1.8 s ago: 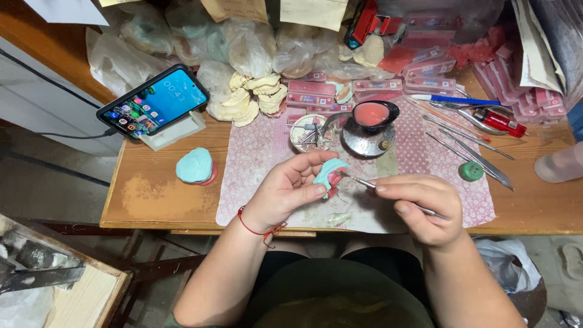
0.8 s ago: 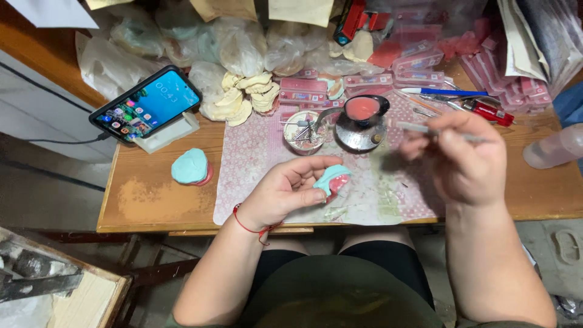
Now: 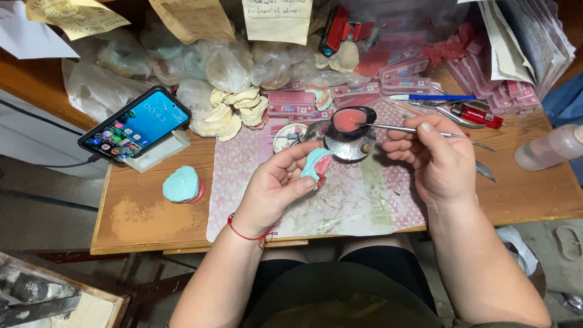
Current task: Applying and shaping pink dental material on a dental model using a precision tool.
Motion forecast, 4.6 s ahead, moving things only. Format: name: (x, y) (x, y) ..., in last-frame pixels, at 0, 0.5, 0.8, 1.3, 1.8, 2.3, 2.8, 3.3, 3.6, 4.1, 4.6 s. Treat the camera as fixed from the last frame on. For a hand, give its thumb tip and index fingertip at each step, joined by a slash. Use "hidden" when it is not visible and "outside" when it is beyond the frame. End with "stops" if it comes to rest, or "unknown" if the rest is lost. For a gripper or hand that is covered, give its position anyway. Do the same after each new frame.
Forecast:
metal wax spatula: (413, 130) (412, 130) (412, 131) (408, 131) (404, 132) (406, 149) (387, 171) (422, 145) (404, 142) stops
right hand: (419, 124)/(408, 126) (421, 126)/(412, 126) (419, 126)/(413, 126) (414, 127)/(402, 125) (410, 130)/(400, 125) (412, 149)/(398, 143) (392, 177)/(384, 171) (429, 139)/(416, 145) (408, 135)/(391, 136) (401, 141)/(389, 135) (404, 139)/(393, 132)

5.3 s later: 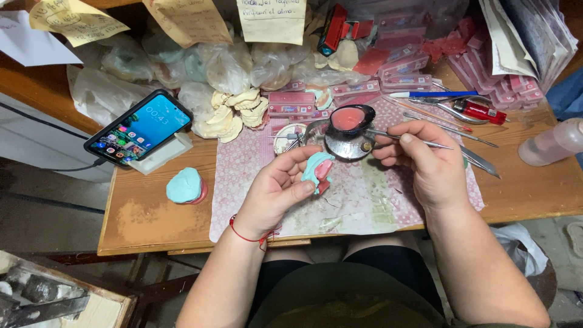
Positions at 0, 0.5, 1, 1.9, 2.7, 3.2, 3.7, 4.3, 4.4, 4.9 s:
metal wax spatula: (404, 139) (403, 185) (384, 182) (377, 190) (373, 197) (373, 194) (367, 195) (357, 200) (365, 193) (363, 200)
right hand: (401, 138)/(391, 130) (405, 190)/(389, 177) (389, 192)/(370, 179) (377, 200)/(361, 188) (374, 203)/(358, 192) (371, 201)/(356, 192) (359, 197)/(345, 193) (349, 198)/(335, 195) (356, 195)/(343, 190) (355, 200)/(342, 198)

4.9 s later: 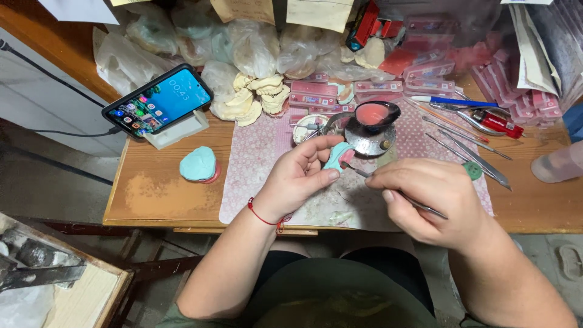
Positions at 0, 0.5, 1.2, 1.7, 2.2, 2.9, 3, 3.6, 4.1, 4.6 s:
metal wax spatula: (394, 190) (390, 190) (390, 194) (398, 195) (400, 188) (399, 184) (397, 194) (391, 195) (391, 196) (415, 181)
right hand: (387, 189)/(372, 186) (384, 189)/(369, 187) (389, 199)/(371, 186) (397, 202)/(380, 183) (402, 202)/(385, 186) (403, 197)/(386, 181) (398, 201)/(381, 185) (392, 206)/(375, 188) (390, 205)/(373, 186) (412, 188)/(401, 168)

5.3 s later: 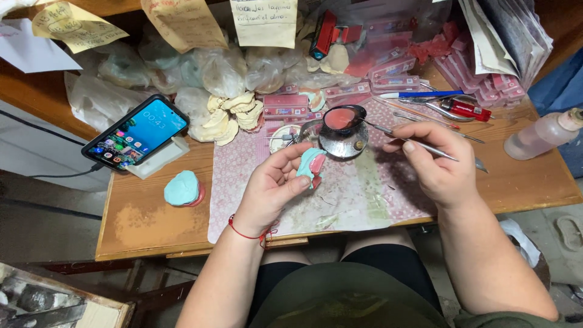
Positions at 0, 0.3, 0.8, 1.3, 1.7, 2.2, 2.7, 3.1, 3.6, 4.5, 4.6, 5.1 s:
metal wax spatula: (410, 140) (430, 137) (397, 143) (414, 155) (400, 156) (401, 158) (403, 160) (380, 191) (378, 201) (374, 194) (375, 203) (373, 193)
round metal alcohol burner: (343, 142) (343, 142) (347, 146) (353, 153) stops
left hand: (313, 179)/(312, 143) (308, 180)/(309, 146) (310, 178)/(307, 141) (311, 178)/(307, 142) (305, 177)/(309, 143) (298, 171)/(307, 141) (309, 178)/(312, 142) (314, 183)/(318, 147) stops
right hand: (405, 145)/(398, 134) (416, 141)/(410, 140) (402, 143)/(392, 149) (414, 155)/(401, 152) (403, 154)/(388, 145) (400, 155)/(388, 147) (401, 158)/(390, 152) (378, 200)/(359, 185) (374, 205)/(355, 191) stops

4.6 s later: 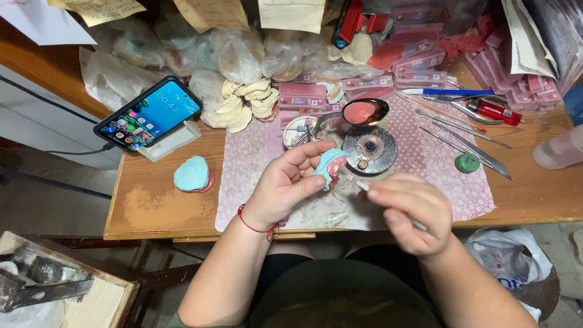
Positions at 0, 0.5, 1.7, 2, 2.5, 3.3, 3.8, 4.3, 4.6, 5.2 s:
turquoise dental model with pink wax rims: (331, 168) (330, 167) (328, 166) (328, 165) (327, 168) (331, 200) (341, 188) (318, 196) (308, 185) (323, 170)
metal wax spatula: (392, 206) (391, 195) (438, 134) (429, 138) (451, 144) (384, 183) (403, 185) (375, 191) (398, 197) (420, 163)
left hand: (328, 179)/(334, 142) (328, 178)/(334, 141) (320, 179)/(328, 143) (318, 174)/(326, 140) (311, 164)/(326, 139) (317, 187)/(327, 169) (349, 231)/(334, 155) (333, 193)/(314, 164) (325, 183)/(311, 155) (329, 166)/(322, 147)
right hand: (387, 213)/(369, 196) (390, 211)/(371, 192) (434, 137)/(428, 126) (424, 139)/(416, 130) (450, 148)/(438, 131) (344, 216)/(369, 195) (354, 204)/(392, 193) (329, 220)/(366, 196) (372, 199)/(376, 178) (419, 159)/(407, 153)

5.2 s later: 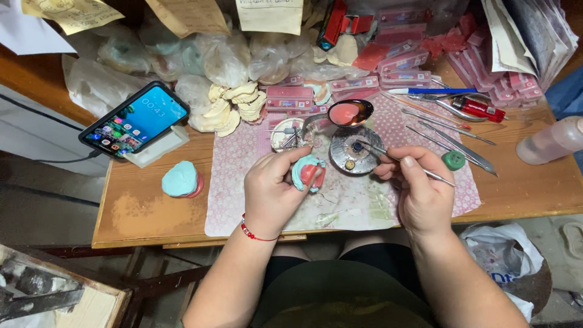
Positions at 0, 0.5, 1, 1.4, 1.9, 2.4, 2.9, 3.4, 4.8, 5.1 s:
metal wax spatula: (405, 163) (404, 164) (406, 165) (406, 165) (406, 165) (405, 165) (405, 165) (405, 169) (372, 205) (376, 203)
right hand: (404, 160)/(393, 153) (402, 160)/(394, 152) (402, 163)/(395, 155) (403, 164)/(395, 157) (401, 164)/(396, 157) (401, 164)/(396, 157) (400, 164)/(395, 157) (402, 168)/(389, 157) (367, 205)/(350, 195) (368, 206)/(350, 196)

